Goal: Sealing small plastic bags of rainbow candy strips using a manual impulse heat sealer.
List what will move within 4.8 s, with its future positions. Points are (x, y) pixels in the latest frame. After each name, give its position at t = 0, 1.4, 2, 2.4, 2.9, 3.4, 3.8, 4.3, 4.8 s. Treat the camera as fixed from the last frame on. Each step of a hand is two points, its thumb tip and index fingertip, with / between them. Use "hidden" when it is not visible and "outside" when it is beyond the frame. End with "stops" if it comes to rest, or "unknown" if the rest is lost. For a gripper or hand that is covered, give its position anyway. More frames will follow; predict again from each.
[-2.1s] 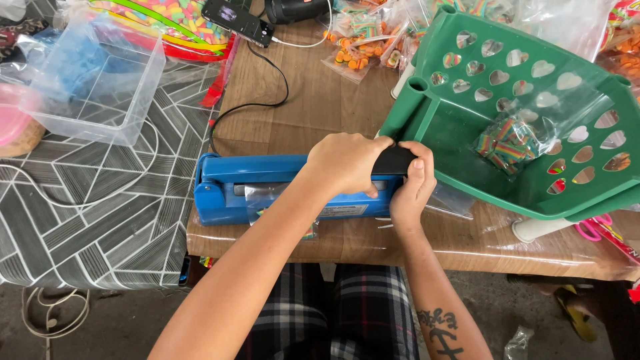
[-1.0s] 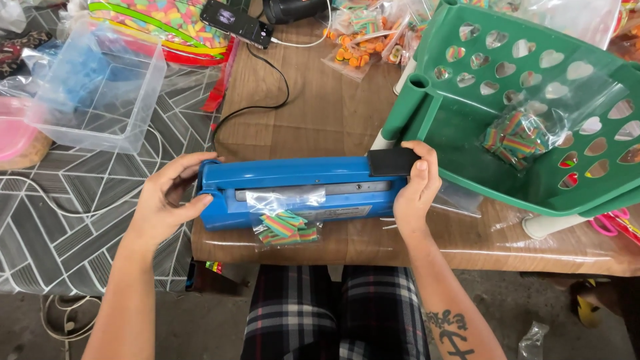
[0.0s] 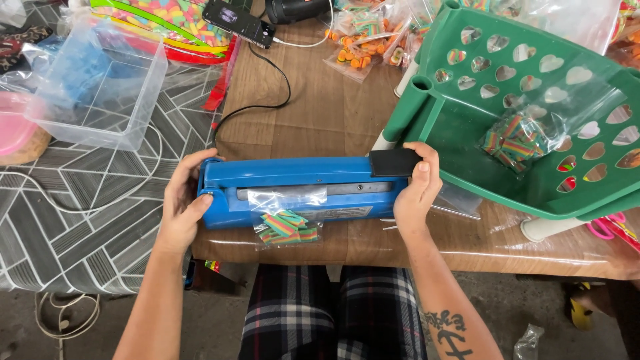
blue impulse heat sealer: (305, 188) (308, 182) (311, 177) (311, 174) stops
small bag of rainbow candy strips: (288, 220) (288, 220) (288, 220) (288, 220) (288, 220) (272, 222) (280, 253) (350, 328) hidden
left hand: (212, 197)/(215, 153) (216, 200)/(214, 157) (216, 199)/(211, 155) (215, 198)/(211, 156) (215, 198)/(209, 156) (216, 198)/(211, 155) (280, 264)/(285, 204) (315, 290)/(287, 288) (304, 287)/(298, 273)
right hand: (433, 166)/(409, 148) (439, 141)/(419, 127) (283, 219)/(297, 177) (249, 228)/(258, 184) (322, 185)/(327, 171) (315, 187)/(314, 190) (320, 232)/(318, 238) (354, 348)/(379, 342) (575, 64)/(586, 73)

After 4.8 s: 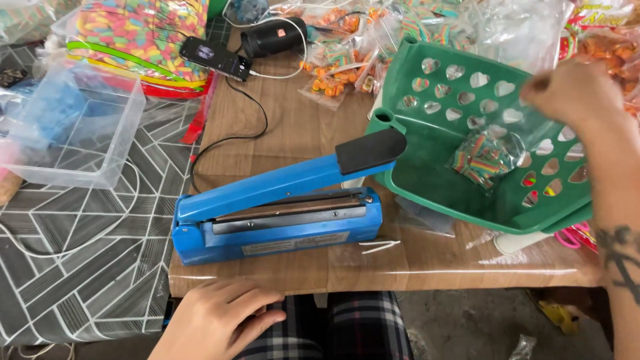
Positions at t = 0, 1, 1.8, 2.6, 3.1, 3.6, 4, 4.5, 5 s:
small bag of rainbow candy strips: (492, 151) (448, 203) (372, 267) (323, 236) (308, 239) (310, 230) (306, 228) (298, 229) (276, 231)
left hand: (281, 315)/(275, 301) (399, 282)/(364, 199) (323, 268)/(313, 279) (291, 253)/(291, 236) (282, 232)/(284, 231) (260, 151)/(264, 144) (286, 185)/(295, 181) (270, 185)/(279, 186) (249, 190)/(261, 186)
right hand: (521, 89)/(531, 96) (589, 118)/(542, 129) (437, 252)/(406, 253) (351, 246)/(348, 225) (328, 230)/(328, 214) (311, 198)/(312, 200) (299, 189)/(305, 196) (325, 185)/(328, 197) (297, 191)/(308, 194)

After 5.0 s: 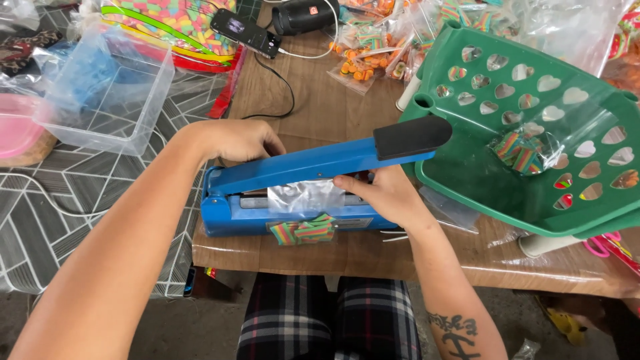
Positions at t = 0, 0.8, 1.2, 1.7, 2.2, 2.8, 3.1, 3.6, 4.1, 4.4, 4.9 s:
small bag of rainbow candy strips: (302, 214) (292, 220) (293, 221) (290, 218) (291, 222) (309, 227) stops
left hand: (278, 171)/(290, 168) (267, 179)/(278, 173) (262, 179)/(282, 167) (260, 168)/(277, 169) (268, 180)/(280, 168) (378, 199)/(349, 175) (382, 203)/(360, 165) (367, 202)/(353, 173) stops
right hand: (328, 175)/(338, 180) (319, 175)/(332, 181) (318, 177)/(336, 185) (403, 165)/(453, 100) (427, 165)/(409, 152) (429, 172)/(408, 157) stops

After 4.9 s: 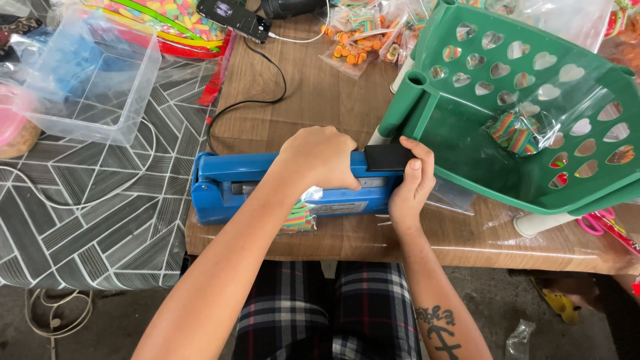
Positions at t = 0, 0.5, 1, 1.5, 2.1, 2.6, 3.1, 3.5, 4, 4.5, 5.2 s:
blue impulse heat sealer: (298, 184) (298, 184) (299, 184) (299, 184) (299, 184) (302, 183) (303, 172) stops
small bag of rainbow candy strips: (300, 214) (300, 214) (300, 214) (300, 214) (300, 214) (300, 214) (300, 214) (300, 214) (300, 214) (273, 214) (283, 253)
left hand: (355, 189)/(346, 159) (355, 187)/(346, 159) (357, 189)/(345, 157) (360, 189)/(347, 157) (358, 189)/(347, 158) (368, 189)/(354, 156) (256, 168)/(252, 145) (252, 169)/(245, 151) (251, 168)/(242, 152) (251, 167)/(242, 154) (298, 250)/(296, 186)
right hand: (422, 160)/(405, 140) (423, 160)/(405, 141) (424, 160)/(406, 140) (424, 161)/(407, 140) (421, 161)/(406, 141) (421, 153)/(409, 139) (442, 125)/(441, 90) (296, 208)/(310, 172) (253, 219)/(264, 176) (312, 175)/(317, 167) (318, 223)/(313, 225)

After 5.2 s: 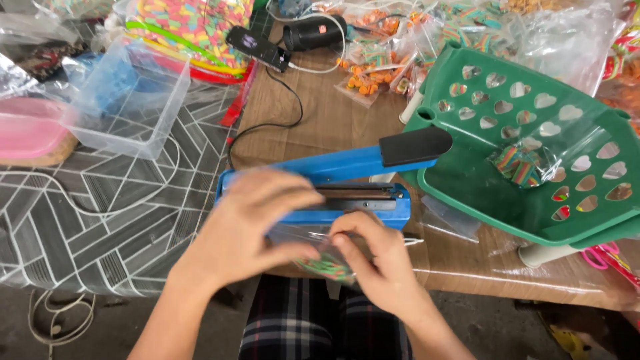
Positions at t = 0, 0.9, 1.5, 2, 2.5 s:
small bag of rainbow candy strips: (524, 163) (524, 163) (524, 163) (528, 160) (401, 256)
left hand: (320, 258)/(321, 200) (304, 274)/(292, 272) (319, 278)/(297, 278) (401, 284)/(400, 252) (403, 268)/(354, 192)
right hand: (338, 235)/(332, 238) (639, 100)/(626, 86) (582, 141)/(596, 140) (634, 117)/(629, 105) (466, 228)/(426, 239)

